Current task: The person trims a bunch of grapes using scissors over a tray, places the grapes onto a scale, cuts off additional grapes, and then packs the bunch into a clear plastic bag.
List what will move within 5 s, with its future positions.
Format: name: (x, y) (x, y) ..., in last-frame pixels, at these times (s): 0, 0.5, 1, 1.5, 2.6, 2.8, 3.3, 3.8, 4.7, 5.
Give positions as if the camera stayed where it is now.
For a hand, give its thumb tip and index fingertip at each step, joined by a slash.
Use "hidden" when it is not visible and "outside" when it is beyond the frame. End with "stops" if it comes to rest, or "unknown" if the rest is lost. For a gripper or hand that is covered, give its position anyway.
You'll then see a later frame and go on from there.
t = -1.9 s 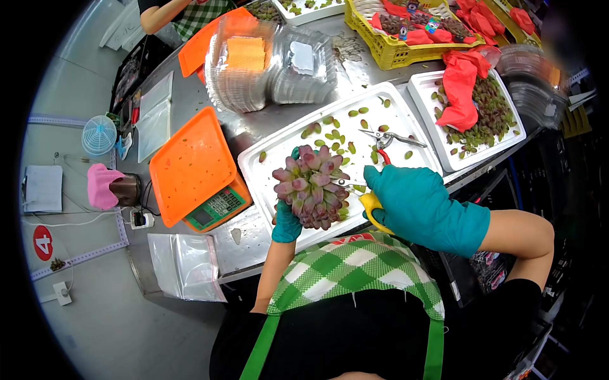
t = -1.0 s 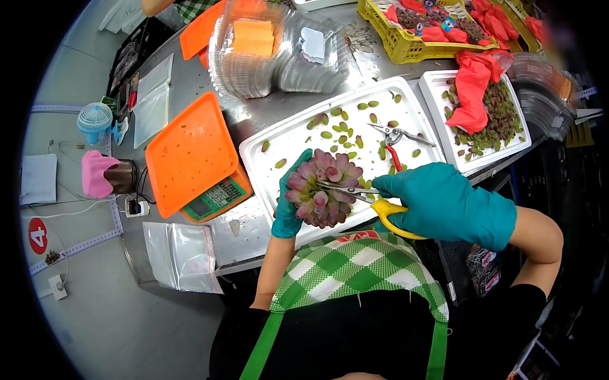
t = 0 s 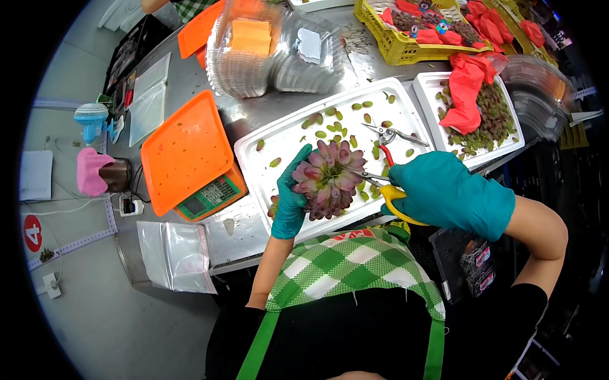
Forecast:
large bunch of purple-green grapes: (328, 179) (328, 180) (329, 183) (328, 182) (349, 188) (341, 182) (305, 171) (345, 162) (294, 170) (302, 172)
yellow and teal handled scissors: (385, 187) (382, 185) (381, 185) (396, 184) (412, 180) (415, 179) (358, 166) (375, 164) (359, 181) (379, 167)
left hand: (307, 172)/(308, 148) (306, 174)/(307, 151) (308, 182)/(309, 154) (306, 172)/(306, 150) (325, 201)/(334, 158) (316, 176)/(327, 159) (277, 163)/(305, 138) (320, 172)/(318, 128) (268, 157)/(289, 139) (272, 174)/(295, 153)
right hand: (399, 200)/(412, 189) (413, 202)/(414, 193) (409, 187)/(404, 177) (415, 194)/(417, 183) (421, 186)/(420, 181) (427, 175)/(423, 166) (344, 181)/(348, 142) (373, 155)/(355, 146) (350, 201)/(345, 149) (386, 181)/(371, 144)

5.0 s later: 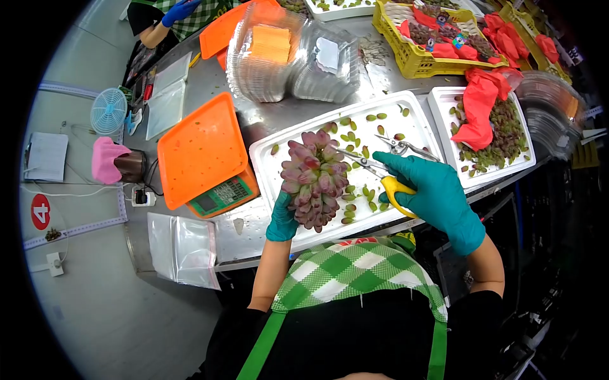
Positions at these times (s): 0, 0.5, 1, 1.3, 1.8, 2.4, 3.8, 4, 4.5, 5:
large bunch of purple-green grapes: (314, 179) (315, 183) (319, 192) (326, 194) (329, 193) (323, 193) (304, 194) (305, 196) (308, 196) (306, 187)
yellow and teal handled scissors: (386, 179) (387, 182) (401, 196) (393, 201) (375, 191) (371, 189) (379, 195) (377, 197) (374, 194) (397, 189)
left hand: (285, 178)/(308, 160) (294, 180)/(311, 164) (301, 178)/(314, 166) (308, 184)/(320, 168) (310, 193)/(321, 168) (307, 182)/(318, 171) (293, 192)/(302, 157) (312, 191)/(309, 158) (308, 183)/(315, 161) (297, 167)/(306, 148)
right hand: (393, 193)/(380, 156) (386, 196)/(379, 162) (422, 196)/(402, 171) (419, 193)/(409, 175) (412, 191)/(392, 169) (409, 187)/(383, 161) (398, 205)/(377, 174) (395, 207)/(376, 173) (393, 185)/(389, 173) (408, 196)/(402, 175)

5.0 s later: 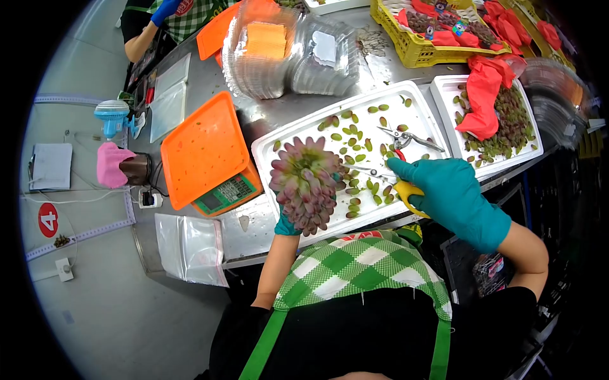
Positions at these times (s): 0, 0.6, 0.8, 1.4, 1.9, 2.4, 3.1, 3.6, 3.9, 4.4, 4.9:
large bunch of purple-green grapes: (306, 182) (344, 154) (349, 159) (308, 174) (322, 143) (323, 136) (297, 132) (312, 145) (311, 146) (331, 159) (343, 151)
yellow and teal handled scissors: (398, 182) (377, 161) (384, 162) (357, 165) (357, 143) (380, 157) (335, 167) (351, 149) (348, 155) (370, 156) (387, 149)
left hand: (296, 163)/(305, 143) (329, 161)/(317, 136) (323, 164)/(309, 132) (275, 159)/(296, 127) (288, 142)/(316, 125) (269, 136)/(295, 120) (264, 149)/(290, 125) (276, 145)/(303, 122) (268, 149)/(301, 125) (288, 151)/(324, 129) (305, 148)/(313, 125)
right hand: (408, 189)/(402, 168) (366, 163)/(365, 146) (382, 156)/(368, 145) (345, 179)/(347, 143) (341, 152)/(353, 119) (374, 131)/(344, 123) (342, 174)/(335, 134) (345, 161)/(348, 132) (344, 166)/(347, 135) (355, 171)/(364, 123) (373, 150)/(364, 138)

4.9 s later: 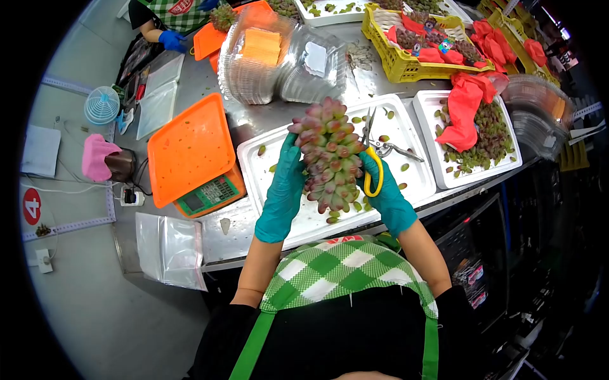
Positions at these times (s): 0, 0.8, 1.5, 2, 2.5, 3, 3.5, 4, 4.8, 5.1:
large bunch of purple-green grapes: (328, 154) (325, 167) (299, 181) (304, 188) (270, 198) (194, 159) (176, 153) stops
yellow and teal handled scissors: (369, 155) (366, 167) (373, 173) (347, 199) stops
left hand: (295, 146)/(302, 128) (296, 176)/(318, 160) (263, 172)/(290, 146) (291, 207)/(294, 183) (243, 203)/(268, 181) (172, 149)/(189, 143) (159, 143)/(171, 135) (143, 169)/(146, 160) (151, 219)/(156, 213) (160, 211)/(163, 204)
right hand: (356, 155)/(348, 144) (358, 169)/(344, 151) (363, 186)/(366, 162) (347, 204)/(352, 186) (291, 221)/(298, 184) (196, 174)/(207, 160) (177, 174)/(183, 164) (209, 193)/(210, 176) (369, 170)/(391, 141) (381, 179)/(403, 140)

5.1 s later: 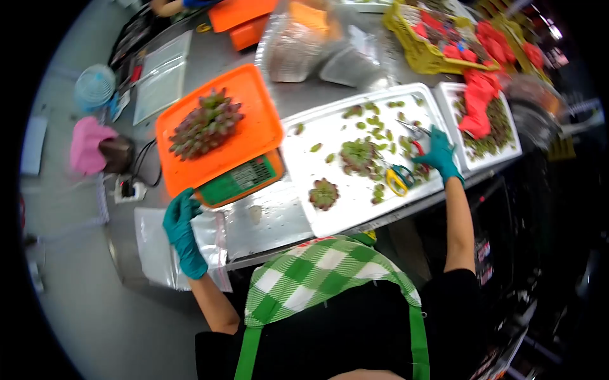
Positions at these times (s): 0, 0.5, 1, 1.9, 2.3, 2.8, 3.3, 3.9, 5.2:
large bunch of purple-green grapes: (206, 124) (206, 124) (215, 119) (212, 125) (211, 130) (211, 129) (215, 123) (213, 122) (222, 126)
red-handled pruning shears: (417, 134) (409, 123) (286, 121) (247, 95) (245, 99) (232, 101) (243, 93) (234, 94) (273, 113)
left hand: (187, 198)/(189, 190) (181, 159)/(172, 146) (196, 114)/(193, 91) (211, 133)/(210, 111) (210, 144)/(214, 121) (208, 142)/(207, 120) (203, 122)/(196, 108) (196, 123)/(190, 109) (212, 124)/(212, 118)
right hand: (415, 161)/(434, 126) (410, 149)/(406, 128) (289, 140)/(297, 131) (268, 104)/(264, 88) (269, 104)/(268, 89) (264, 88)/(251, 77) (277, 83)/(257, 69) (265, 81)/(248, 69) (300, 120)/(292, 101)

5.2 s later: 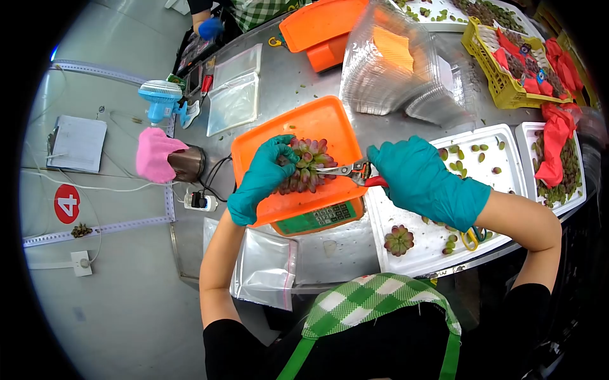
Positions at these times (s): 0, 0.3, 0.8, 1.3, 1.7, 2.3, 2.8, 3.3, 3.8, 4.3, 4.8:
large bunch of purple-green grapes: (303, 165) (303, 165) (302, 166) (301, 166) (301, 166) (288, 168) stops
red-handled pruning shears: (361, 172) (358, 171) (346, 156) (344, 153) (332, 153) (358, 166) (340, 157) (318, 150) (300, 148) stops
left hand: (293, 167)/(293, 160) (293, 166)/(295, 154) (293, 160)/(296, 151) (291, 151)/(293, 148) (290, 153)/(292, 152) (405, 234)/(405, 226) (417, 242)/(420, 220) (365, 238)/(368, 224) (367, 240)/(369, 226) (363, 242)/(365, 228) (352, 237)/(354, 224)
right hand: (388, 184)/(382, 162) (384, 186)/(381, 164) (368, 169)/(368, 145) (369, 153)/(357, 136) (350, 143)/(347, 140) (392, 165)/(383, 149) (375, 162)/(340, 134) (351, 134)/(336, 125) (333, 139)/(317, 134) (332, 144)/(321, 141) (329, 140)/(320, 136)

